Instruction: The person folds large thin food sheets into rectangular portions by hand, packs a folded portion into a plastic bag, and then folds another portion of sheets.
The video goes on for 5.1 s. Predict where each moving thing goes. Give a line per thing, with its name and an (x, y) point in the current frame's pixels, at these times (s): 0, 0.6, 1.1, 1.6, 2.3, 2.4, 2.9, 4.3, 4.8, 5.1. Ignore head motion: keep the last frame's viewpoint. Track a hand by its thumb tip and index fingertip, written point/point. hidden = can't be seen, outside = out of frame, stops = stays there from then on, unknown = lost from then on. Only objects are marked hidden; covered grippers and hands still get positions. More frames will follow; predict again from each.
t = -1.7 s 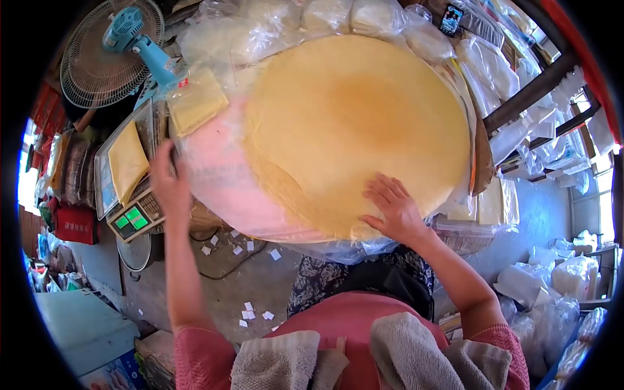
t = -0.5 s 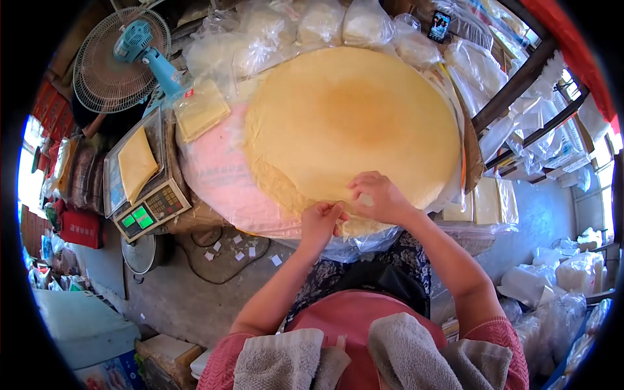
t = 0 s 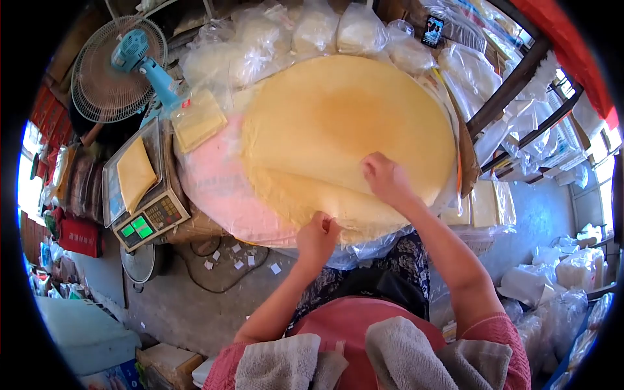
thin yellow food sheet: (348, 130) (353, 101) (352, 10) (363, 125) (367, 132) (362, 134) (366, 138) (363, 146) (370, 141) (367, 141)
left hand: (334, 222)/(331, 222) (335, 180)/(329, 170) (331, 151)/(316, 131) (265, 143)/(272, 146) (358, 153)/(349, 129) (358, 161)/(352, 137) (338, 163)/(315, 141) (347, 170)/(326, 145) (350, 174)/(340, 149) (350, 175)/(339, 150)
right hand: (361, 172)/(363, 172) (354, 120)/(364, 108) outside (398, 207)/(387, 192) (417, 208)/(413, 209) (412, 212)/(412, 208) (379, 197)/(379, 191) (422, 159)/(431, 161) (431, 164)/(433, 168) (426, 164)/(424, 153)

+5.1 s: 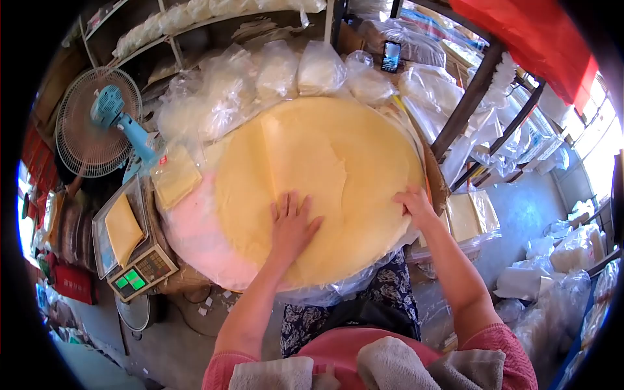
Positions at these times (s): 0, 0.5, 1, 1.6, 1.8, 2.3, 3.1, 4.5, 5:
thin yellow food sheet: (333, 183) (312, 180) (310, 182) (314, 190) (317, 194) (329, 190) (326, 185) (329, 199) (329, 198)
left hand: (319, 219)/(306, 197) (309, 220)/(303, 200) (309, 217)/(300, 201) (300, 236)/(301, 216) (292, 266)/(307, 242) (306, 240)/(297, 219) (305, 194)/(304, 180) (318, 189)/(312, 170) (330, 249)/(329, 218)
right hand: (391, 197)/(389, 186) (323, 224)/(310, 202) (328, 189)/(334, 165) (352, 233)/(338, 218) (368, 235)/(350, 228) (360, 223)/(371, 228) (349, 203)/(345, 190) (334, 180)/(323, 166) (323, 196)/(318, 176)

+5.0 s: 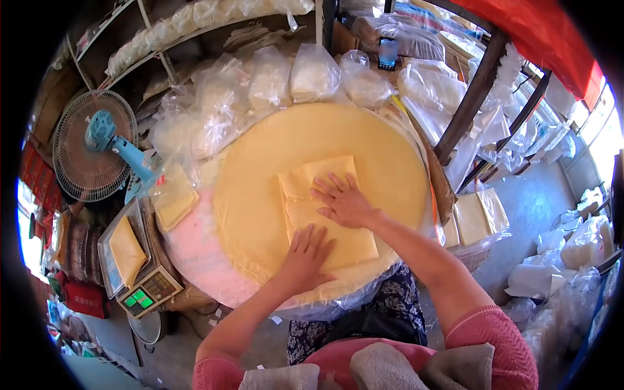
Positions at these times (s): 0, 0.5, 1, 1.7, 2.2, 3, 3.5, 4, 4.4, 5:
thin yellow food sheet: (327, 214) (326, 225) (317, 215) (321, 211) (314, 219) (272, 249) (213, 251) (123, 249) (125, 247) (124, 253)
thin yellow food sheet: (322, 146) (322, 146) (322, 146) (322, 146) (322, 146) (322, 146) (322, 146) (322, 146) (322, 146) (305, 216)
left hand: (330, 268)/(327, 236) (291, 250)/(293, 244) (285, 223)/(276, 222) (319, 212)/(301, 190) (320, 215)/(300, 192) (269, 275)/(261, 256) (214, 289)/(188, 266) (125, 271)/(113, 261) (125, 268)/(112, 265) (278, 290)/(280, 276)
right hand: (321, 212)/(315, 190) (328, 226)/(319, 211) (346, 202)/(350, 205) (350, 206)/(358, 197) (335, 212)/(327, 185) (303, 246)/(309, 235) (269, 239)/(270, 225) (356, 237)/(351, 229) (353, 256)/(352, 247) (329, 261)/(336, 256)

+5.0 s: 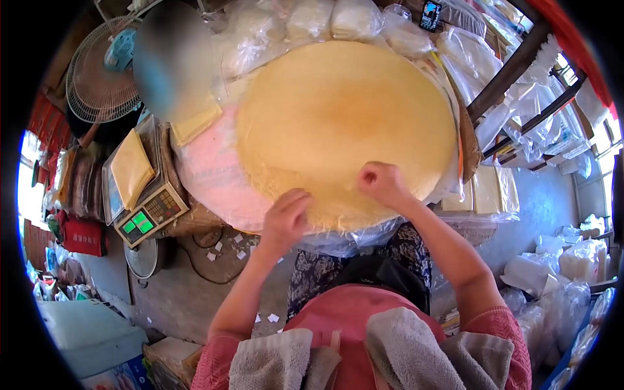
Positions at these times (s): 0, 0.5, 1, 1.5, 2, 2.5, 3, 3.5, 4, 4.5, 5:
thin yellow food sheet: (346, 127) (356, 104) (358, 103) (362, 90) (350, 124) (357, 117) (358, 133) (356, 129) (363, 136) (349, 123) (347, 127)
left hand: (298, 210)/(304, 193) (335, 196)/(337, 175) (380, 193)/(382, 167) (300, 152)/(321, 139) (262, 158)/(266, 162) (336, 134)/(327, 112) (345, 140)/(333, 117) unknown
right hand: (357, 186)/(363, 183) (376, 129)/(376, 123) (376, 122)/(380, 113) (400, 141)/(393, 131) (443, 192)/(437, 182) (436, 181)/(435, 182) (383, 188)/(384, 177) (422, 131)/(422, 132) (420, 162)/(421, 146) (356, 166)/(352, 141) (357, 137)/(362, 116)

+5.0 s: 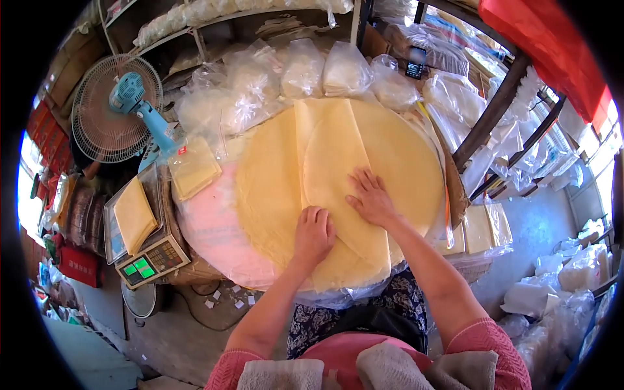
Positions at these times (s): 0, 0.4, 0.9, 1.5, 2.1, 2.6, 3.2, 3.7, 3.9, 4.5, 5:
thin yellow food sheet: (339, 185) (341, 192) (348, 200) (354, 188) (354, 183) (346, 183) (353, 197) (351, 198) (352, 198) (352, 197) (339, 210)
left hand: (329, 223)/(328, 214) (327, 231)/(327, 217) (312, 261)/(317, 244) (349, 246)/(340, 221) (331, 215)/(330, 198) (313, 144)/(313, 141) (323, 180)/(328, 157) (342, 195)/(337, 174) (343, 204)/(337, 178) (316, 223)/(324, 212) (307, 213)/(297, 224)
right hand: (349, 198)/(353, 176) (359, 241)/(352, 220) (390, 235)/(384, 231) (377, 224)/(384, 203) (378, 196)/(377, 183) (370, 142)/(373, 140) (379, 170)/(366, 153) (352, 192)/(345, 172) (347, 198)/(342, 176) (348, 199)/(342, 182) (375, 200)/(372, 207)

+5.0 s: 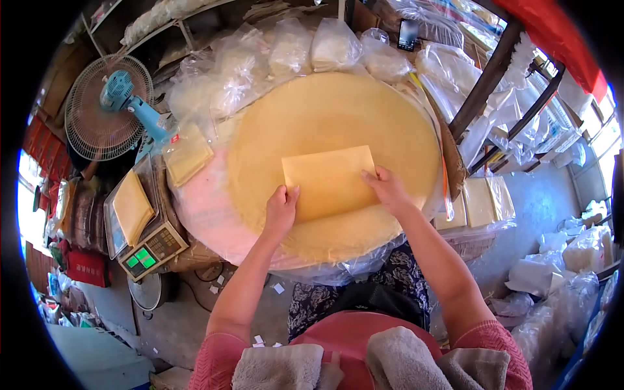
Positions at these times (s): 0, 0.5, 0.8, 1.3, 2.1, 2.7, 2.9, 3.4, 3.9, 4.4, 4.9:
thin yellow food sheet: (133, 207) (133, 207) (133, 207) (133, 207) (133, 207) (133, 207) (134, 207) (127, 206) (304, 176) (304, 183) (291, 204)
thin yellow food sheet: (331, 183) (329, 182) (329, 185) (327, 193) (337, 187) (299, 187) (305, 189) (304, 190) (316, 229) hidden hidden
stack of folded yellow sheets: (135, 210) (135, 210) (135, 210) (135, 210) (135, 210) (135, 210) (136, 209) (129, 209) (305, 180) (304, 186) (291, 207)
left hand: (298, 188)/(289, 200) (323, 178)/(312, 156) (323, 179)/(315, 158) (306, 193)/(297, 182) (343, 251)/(347, 223) (231, 212)/(230, 207) (128, 208)/(120, 216) (121, 213)/(119, 208) (287, 196)/(277, 177) (290, 202)/(270, 194) (283, 223)/(267, 208)
right hand: (366, 171)/(365, 178) (358, 169)/(365, 156) (343, 179)/(345, 157) (356, 197)/(350, 193) (361, 186)/(357, 176) (317, 208)/(313, 185) (335, 195)/(337, 172) (331, 195)/(336, 171) (347, 185)/(344, 171) (336, 186)/(341, 179) (313, 207)/(315, 192)

